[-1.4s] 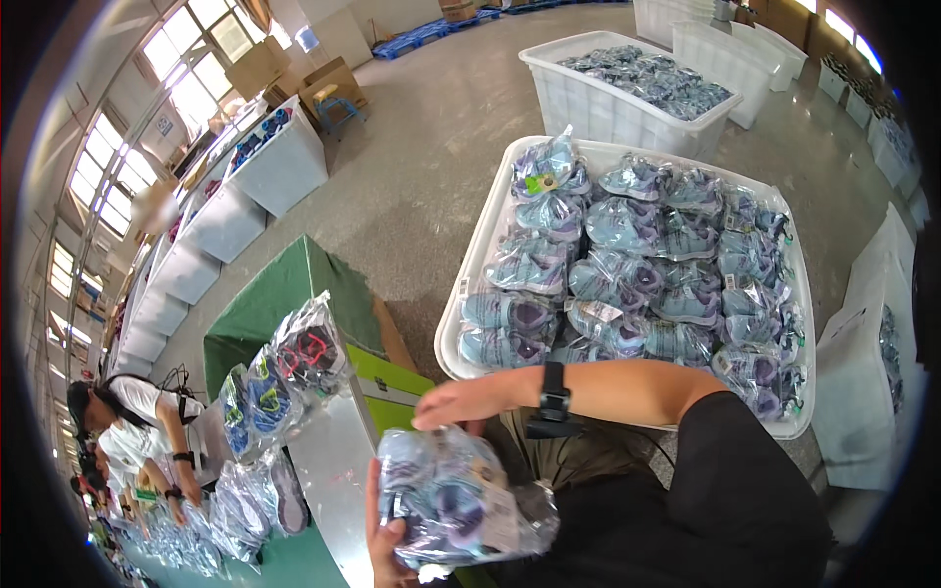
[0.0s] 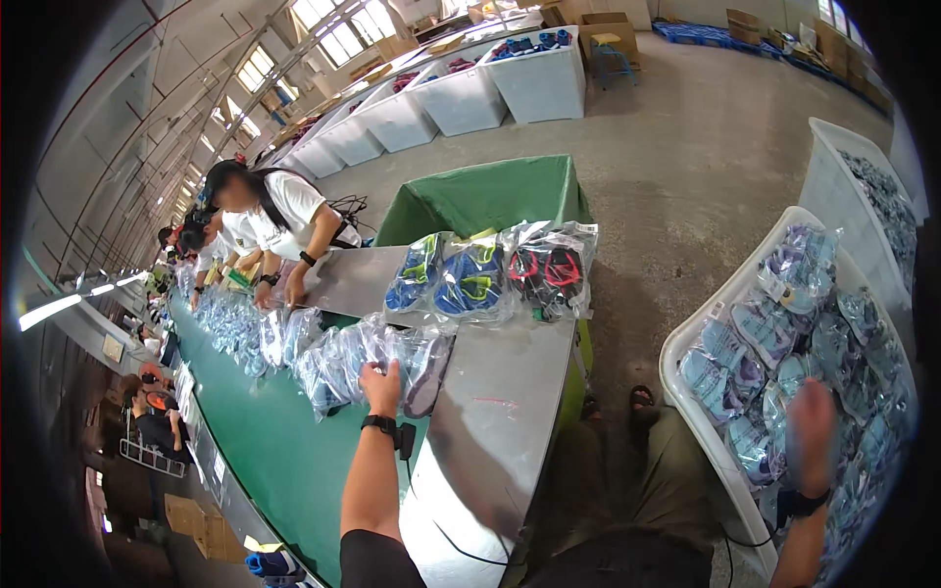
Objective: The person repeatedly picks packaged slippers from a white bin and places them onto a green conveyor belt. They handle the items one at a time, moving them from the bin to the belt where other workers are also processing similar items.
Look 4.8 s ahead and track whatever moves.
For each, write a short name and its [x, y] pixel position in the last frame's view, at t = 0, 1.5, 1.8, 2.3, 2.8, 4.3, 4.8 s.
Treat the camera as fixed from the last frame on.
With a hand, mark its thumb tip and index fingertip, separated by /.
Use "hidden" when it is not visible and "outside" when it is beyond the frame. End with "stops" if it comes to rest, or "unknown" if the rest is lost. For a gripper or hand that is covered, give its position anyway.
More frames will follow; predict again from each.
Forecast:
bagged pair of blue and purple shoes: [403, 367] [543, 455] [631, 490] [771, 308] stops
bagged pair of blue and purple shoes: hidden [403, 376] [403, 376] [403, 376] [396, 372] [576, 491] [680, 440]
left hand: [396, 362]/[378, 364] [491, 478]/[498, 433] [577, 512]/[586, 454] [534, 478]/[545, 457] [400, 397]/[382, 381] [505, 500]/[527, 454] [561, 477]/[565, 450]
right hand: [803, 399]/[806, 382] [645, 441]/[634, 422] [663, 450]/[647, 438] [800, 334]/[792, 331] [776, 407]/[773, 398] [659, 457]/[647, 450] [726, 422]/[722, 405]

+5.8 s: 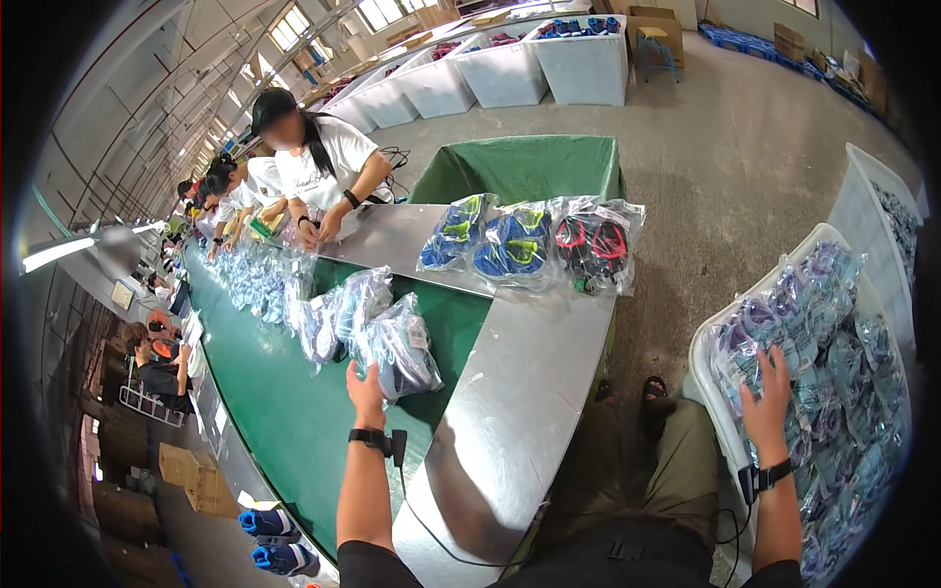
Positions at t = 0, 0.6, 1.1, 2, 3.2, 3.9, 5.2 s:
bagged pair of blue and purple shoes: [397, 350] [466, 411] [533, 414] [714, 483] [871, 318] stops
bagged pair of blue and purple shoes: hidden hidden hidden hidden hidden [399, 320] [438, 351]
left hand: [374, 362]/[354, 360] [414, 431]/[397, 410] [467, 435]/[472, 397] [658, 482]/[668, 440] [547, 450]/[549, 437] [458, 411]/[454, 396] [444, 389]/[386, 367]
right hand: [750, 391]/[762, 354] [734, 409]/[750, 367] [692, 430]/[697, 395] [762, 452]/[748, 426] [870, 372]/[868, 374] [812, 418]/[804, 417] [750, 456]/[751, 436]

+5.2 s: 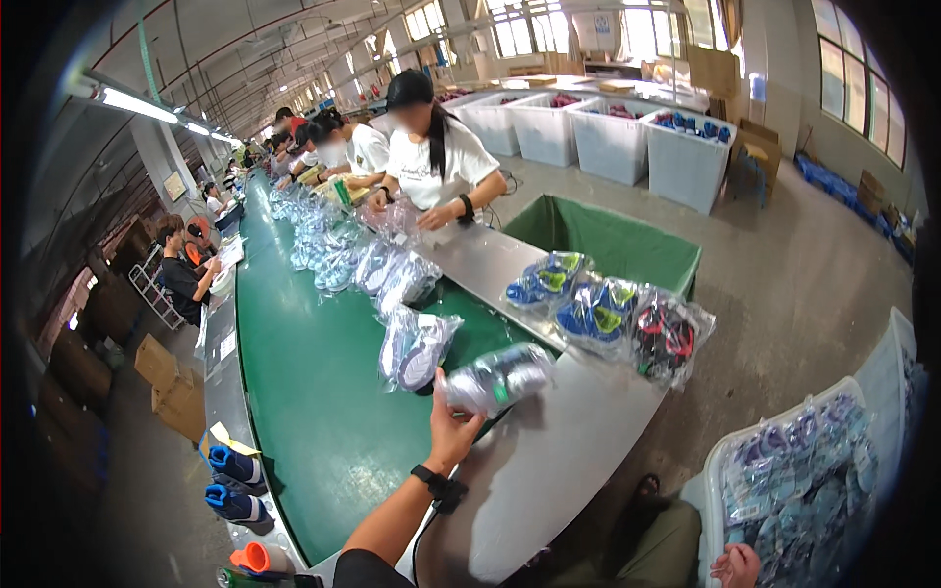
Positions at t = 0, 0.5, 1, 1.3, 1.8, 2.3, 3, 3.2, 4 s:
bagged pair of blue and purple shoes: [497, 379] [516, 421] [634, 511] [651, 522] [723, 533] [840, 487] stops
bagged pair of blue and purple shoes: [415, 350] [415, 350] [415, 350] [415, 350] [415, 350] [415, 350] [428, 366] [435, 368] [512, 438]
left hand: [485, 415]/[437, 374] [486, 424]/[459, 396] [583, 506]/[605, 484] [614, 515]/[630, 490] [642, 539]/[651, 515] [582, 512]/[592, 498] [423, 370]/[405, 362] [432, 382]/[411, 382] [482, 460]/[472, 415]
right hand: [723, 562]/[729, 545] [721, 535]/[714, 530] [671, 536]/[661, 517] [686, 535]/[686, 507] [774, 537]/[764, 515] [812, 510]/[813, 507] [764, 535]/[769, 520] [745, 540]/[749, 528] [652, 554]/[659, 530]

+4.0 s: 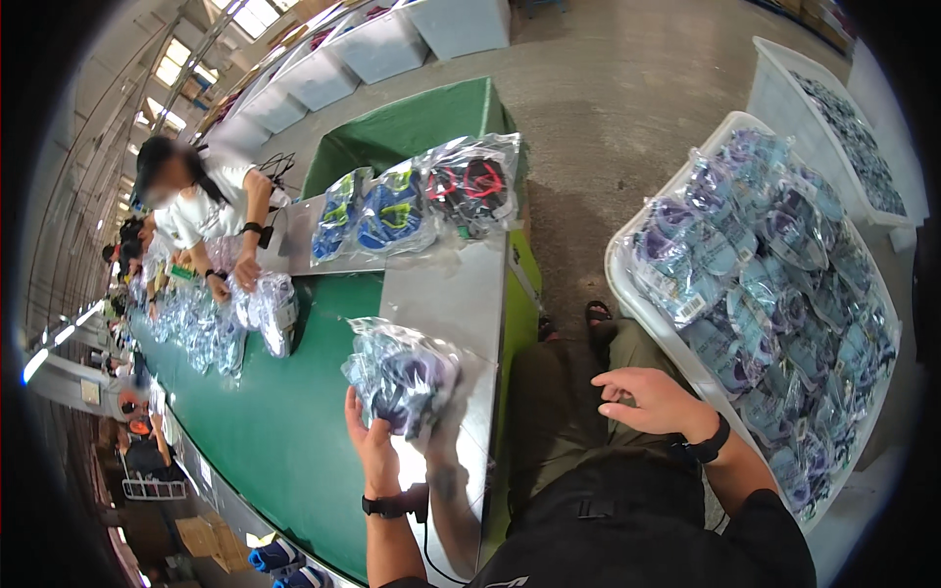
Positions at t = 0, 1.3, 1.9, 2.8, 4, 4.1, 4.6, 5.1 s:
bagged pair of blue and purple shoes: [401, 378] [667, 356] [774, 278] stops
bagged pair of blue and purple shoes: hidden [288, 310] [288, 310] [288, 310] [309, 319] [317, 320] [341, 325] [385, 393]
left hand: [383, 419]/[352, 385] [569, 423]/[551, 368] [513, 415]/[490, 376] [330, 345]/[317, 335] [331, 351]/[322, 347] [318, 342]/[302, 338] [341, 335]/[332, 338] [355, 432]/[354, 412]
right hand: [606, 411]/[598, 382] [718, 358]/[710, 318] [763, 317]/[768, 305] [747, 327]/[748, 308] [694, 350]/[692, 329] [693, 353]/[693, 332] [682, 377]/[681, 360] [632, 391]/[626, 372]

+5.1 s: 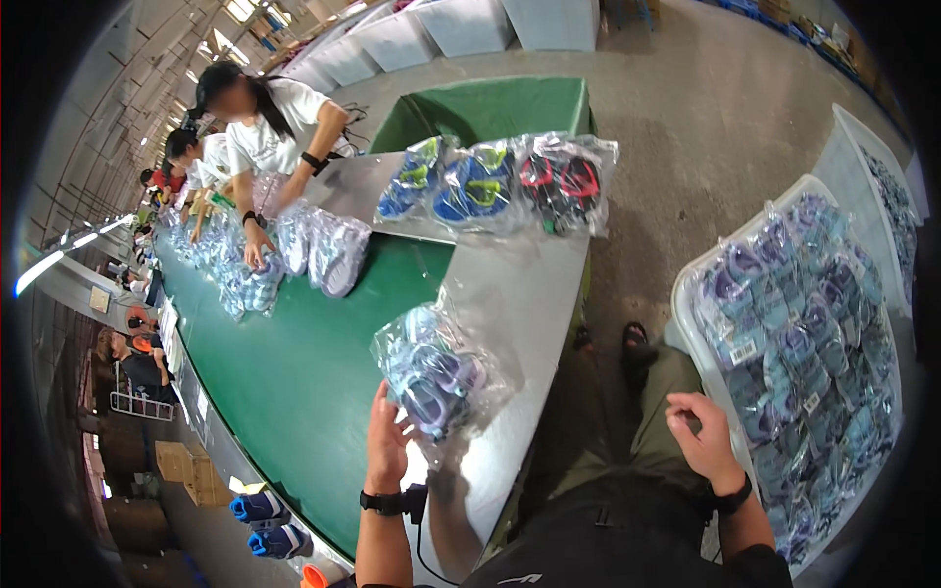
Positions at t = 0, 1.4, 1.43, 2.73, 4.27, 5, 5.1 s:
bagged pair of blue and purple shoes: [431, 370] [769, 405] [771, 395] stops
bagged pair of blue and purple shoes: [337, 253] [337, 253] [337, 253] [366, 266] [566, 380] [848, 407] [857, 404]
left hand: [387, 404]/[387, 381] [600, 433]/[606, 407] [592, 430]/[598, 405] [362, 270]/[344, 267] [532, 408]/[519, 345] [561, 409]/[561, 382] [536, 393]/[540, 374]
right hand: [674, 419]/[673, 400] [751, 452]/[744, 439] [746, 453]/[740, 440] [774, 407]/[794, 376] [663, 445]/[669, 403] [868, 425]/[857, 404] [882, 409]/[873, 401]

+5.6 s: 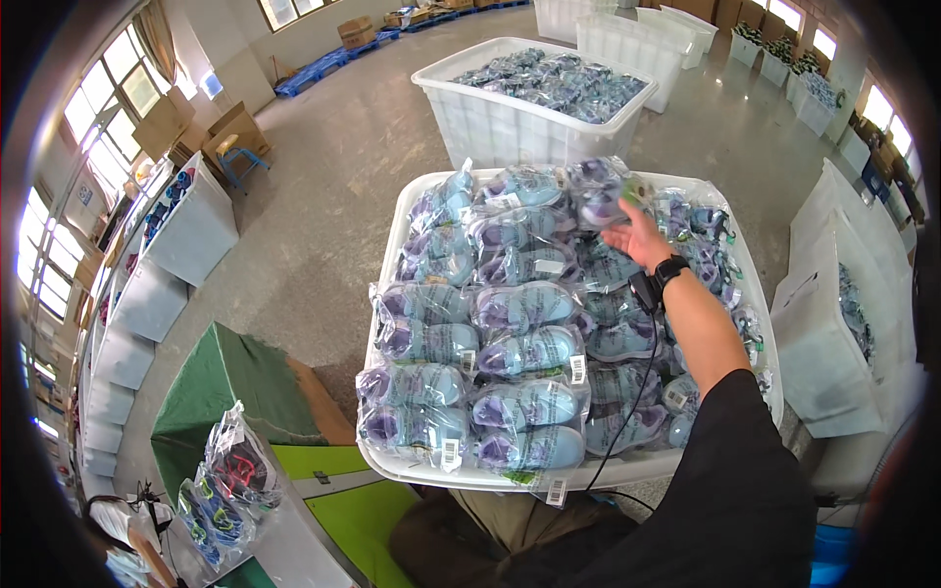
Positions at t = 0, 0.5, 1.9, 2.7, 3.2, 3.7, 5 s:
bagged pair of blue and purple shoes: [607, 193] [603, 190] [591, 200] hidden hidden hidden [597, 232]
bagged pair of blue and purple shoes: hidden hidden outside outside outside outside [563, 369]
left hand: outside/[353, 586] outside outside/[360, 585] outside outside outside outside/[385, 577]
right hand: [619, 199]/[612, 210] [600, 240]/[600, 228] [594, 226]/[595, 174] [558, 371]/[543, 330] [507, 492]/[475, 472] [447, 572]/[401, 561] [636, 345]/[604, 348]

